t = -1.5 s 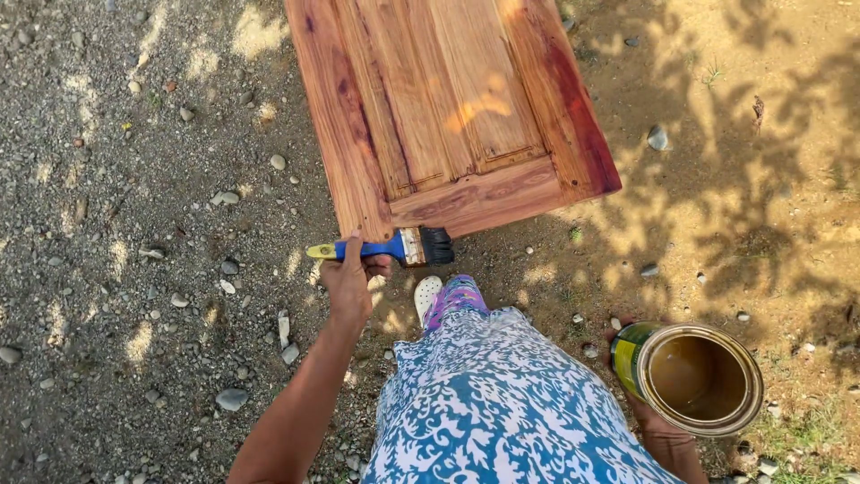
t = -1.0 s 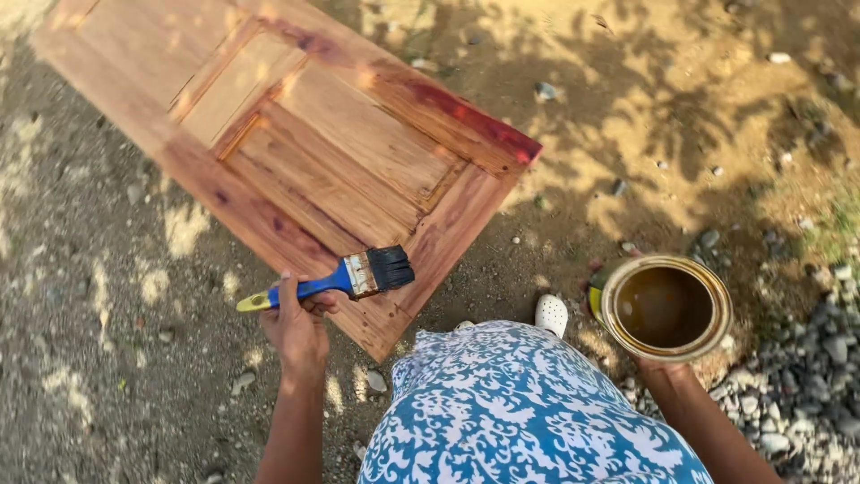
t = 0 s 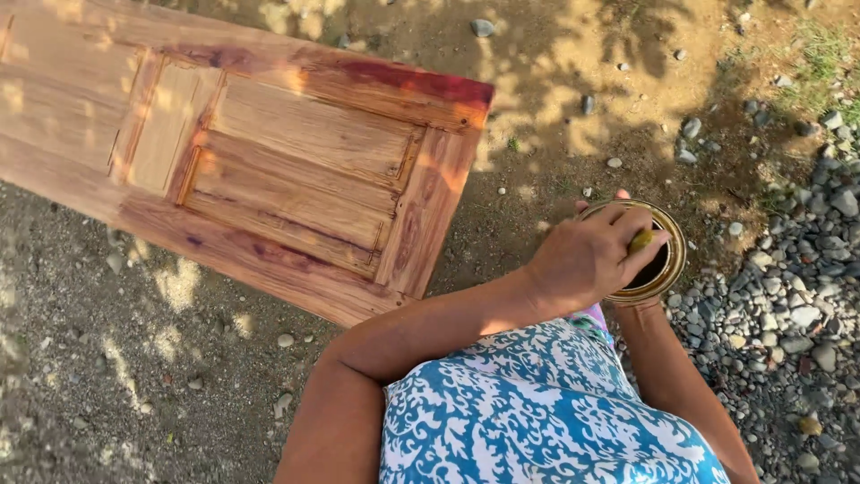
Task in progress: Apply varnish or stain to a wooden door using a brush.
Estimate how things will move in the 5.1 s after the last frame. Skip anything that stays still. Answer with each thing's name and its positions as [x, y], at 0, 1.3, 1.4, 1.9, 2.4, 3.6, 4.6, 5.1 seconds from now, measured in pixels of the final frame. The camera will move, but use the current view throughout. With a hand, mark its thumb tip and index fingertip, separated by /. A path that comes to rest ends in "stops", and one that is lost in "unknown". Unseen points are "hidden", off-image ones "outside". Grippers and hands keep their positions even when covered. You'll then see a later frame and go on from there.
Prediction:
blue and yellow paintbrush: [641, 239] outside outside outside outside outside outside outside
green and yellow varnish can: [642, 258] outside outside outside outside outside outside outside
left hand: [654, 247]/[666, 230] outside outside outside outside outside outside outside
right hand: [638, 223]/[605, 188] outside outside outside outside outside outside outside/[117, 8]

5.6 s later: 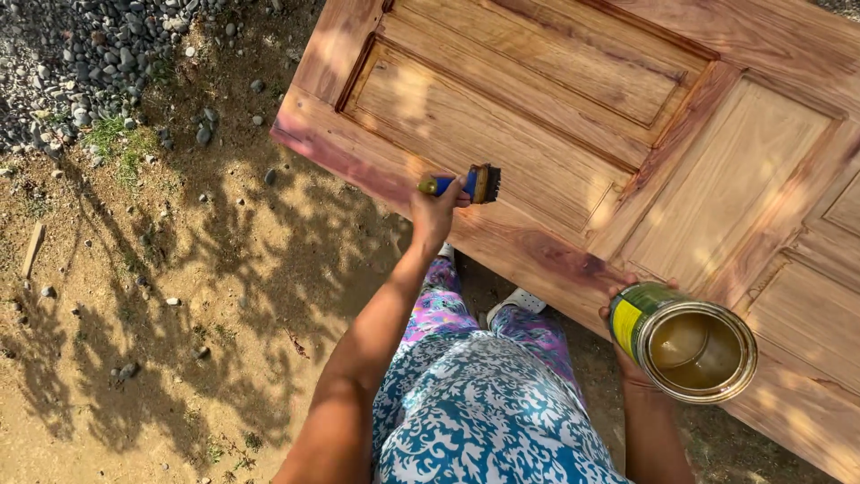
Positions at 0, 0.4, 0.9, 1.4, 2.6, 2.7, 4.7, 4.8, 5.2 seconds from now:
blue and yellow paintbrush: [462, 186] [515, 181] [352, 76] [562, 206] [372, 61] [433, 97] [470, 121] [412, 81] [387, 73]
green and yellow varnish can: [683, 344] [634, 347] [582, 323] [627, 322] [569, 317] [566, 323] hidden hidden hidden
left hand: [461, 177]/[455, 177] [514, 176]/[514, 177] [362, 76]/[359, 78] [552, 219]/[556, 205] [374, 67]/[373, 65] [443, 125]/[444, 101] [447, 137]/[455, 140] [399, 102]/[406, 101] [388, 108]/[398, 98]
right hand: [683, 307]/[670, 289] [631, 324]/[624, 306] [581, 297]/[579, 273] [629, 308]/[619, 282] [587, 304]/[581, 281] [584, 310]/[580, 286] unknown

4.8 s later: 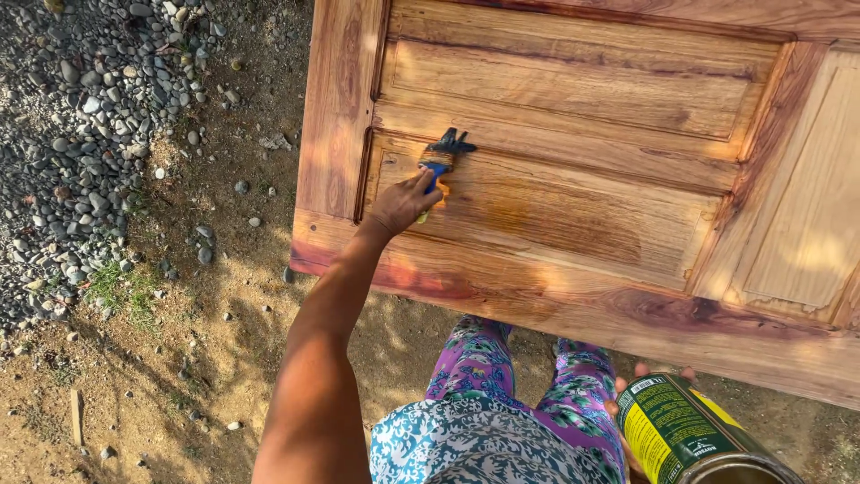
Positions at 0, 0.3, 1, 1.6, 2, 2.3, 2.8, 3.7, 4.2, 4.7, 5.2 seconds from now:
blue and yellow paintbrush: [435, 168] [402, 166] [481, 188] [708, 226] [604, 205] [724, 226] [692, 207] [756, 200] [472, 157] [632, 215] [572, 194]
green and yellow varnish can: hidden hidden [762, 478] outside outside outside outside outside outside outside outside
left hand: [428, 194]/[437, 193] [415, 202]/[423, 189] [488, 213]/[499, 206] [684, 251]/[706, 248] [599, 234]/[616, 220] [699, 256]/[719, 251] [685, 214]/[686, 207] [744, 205]/[747, 201] [468, 157]/[479, 154] [601, 238]/[638, 230] [576, 207]/[586, 200]

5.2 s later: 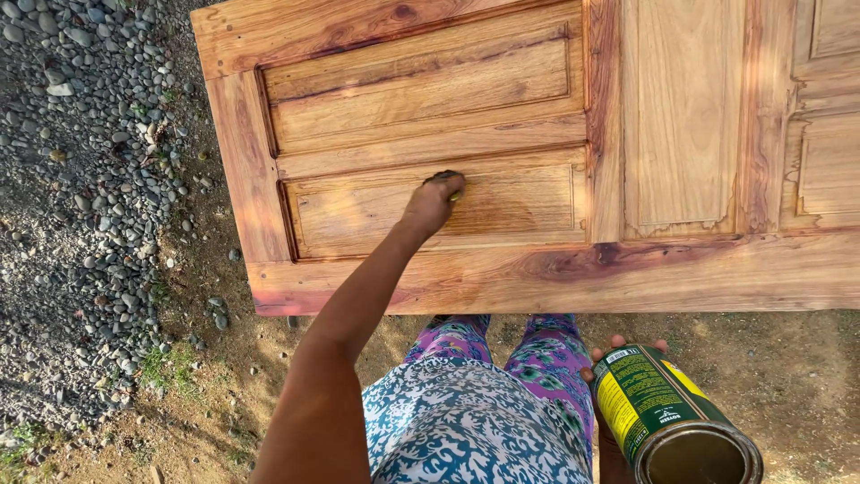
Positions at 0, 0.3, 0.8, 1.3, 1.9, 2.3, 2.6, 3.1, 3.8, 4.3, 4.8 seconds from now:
blue and yellow paintbrush: [449, 186] [587, 150] [560, 255] [554, 190] [564, 153] [566, 268] [580, 177] [605, 178] [595, 240] [585, 244] [571, 231]
green and yellow varnish can: [672, 419] [745, 429] [822, 420] [824, 406] [832, 397] [837, 404] [843, 412] outside outside stops
left hand: [457, 195]/[462, 187] [592, 158]/[589, 153] [551, 248]/[548, 247] [548, 195]/[544, 195] [557, 159]/[555, 156] [564, 262]/[562, 260] [582, 200]/[583, 197] [622, 203]/[627, 192] [625, 252]/[618, 239] [583, 239]/[578, 238] [579, 228]/[577, 227]
right hand: [662, 360]/[665, 339] [729, 370]/[728, 344] [790, 349]/[778, 324] [785, 346]/[772, 319] [796, 347]/[774, 311] [780, 319]/[738, 323] [790, 330]/[756, 320] [840, 371]/[823, 331] [847, 351]/[803, 329] [840, 342]/[814, 321] [851, 355]/[833, 324]

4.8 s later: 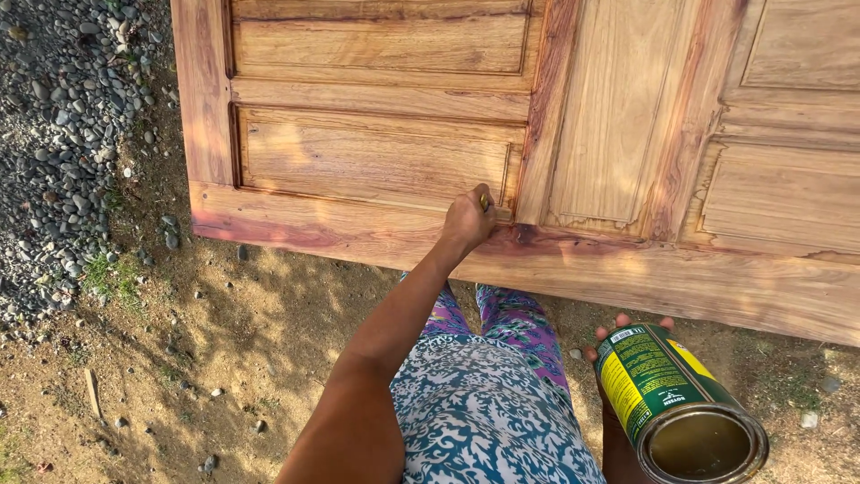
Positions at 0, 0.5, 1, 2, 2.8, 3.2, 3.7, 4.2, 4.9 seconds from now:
blue and yellow paintbrush: [485, 203] [511, 222] [499, 180] [467, 219] [483, 146] [493, 146] [488, 142] [454, 135] [496, 144]
green and yellow varnish can: [680, 405] [674, 414] [673, 415] [659, 386] [535, 401] [507, 402] [590, 406] [658, 415] [666, 415]
left hand: [493, 202]/[491, 200] [535, 237]/[533, 214] [498, 188]/[493, 187] [474, 225]/[466, 213] [483, 143]/[479, 147] [496, 158]/[495, 153] [488, 141]/[485, 146] [467, 131]/[464, 135] [503, 142]/[498, 143]
right hand: [673, 350]/[669, 323] [668, 372]/[668, 337] [667, 367]/[667, 335] [651, 330]/[644, 306] [555, 352]/[543, 337] [535, 362]/[535, 348] [599, 352]/[594, 334] [654, 374]/[658, 340] [667, 371]/[665, 330]

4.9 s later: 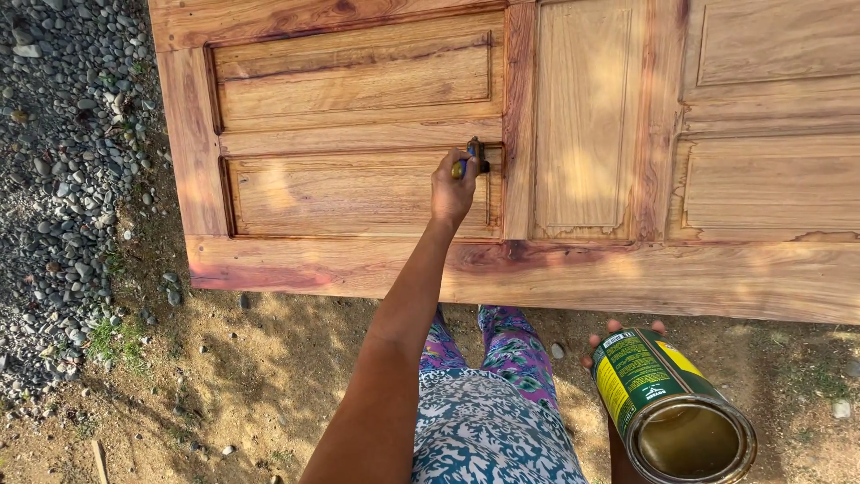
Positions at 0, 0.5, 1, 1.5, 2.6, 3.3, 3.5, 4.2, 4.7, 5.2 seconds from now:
blue and yellow paintbrush: [470, 160] [445, 139] [452, 130] [346, 178] [504, 468] [530, 462] [505, 408] [499, 366] [462, 344] [409, 230]
green and yellow varnish can: [672, 406] [624, 428] [527, 432] [505, 378] [558, 349] [587, 317] [602, 298] [576, 303] [577, 318] [620, 411]
left hand: [476, 157]/[472, 159] [453, 139]/[450, 136] [459, 133]/[457, 128] [351, 166]/[347, 166] outside/[521, 455] outside/[557, 437] [537, 428]/[532, 401] [493, 341]/[495, 345] [429, 307]/[434, 312] [402, 226]/[402, 220]
right hand: [666, 361]/[657, 319] [627, 375]/[627, 347] [567, 386]/[537, 351] [537, 353]/[524, 319] [607, 325]/[556, 264] [588, 306]/[551, 286] [594, 268]/[563, 270] [592, 249]/[552, 252] [612, 273]/[576, 259] [625, 382]/[614, 353]

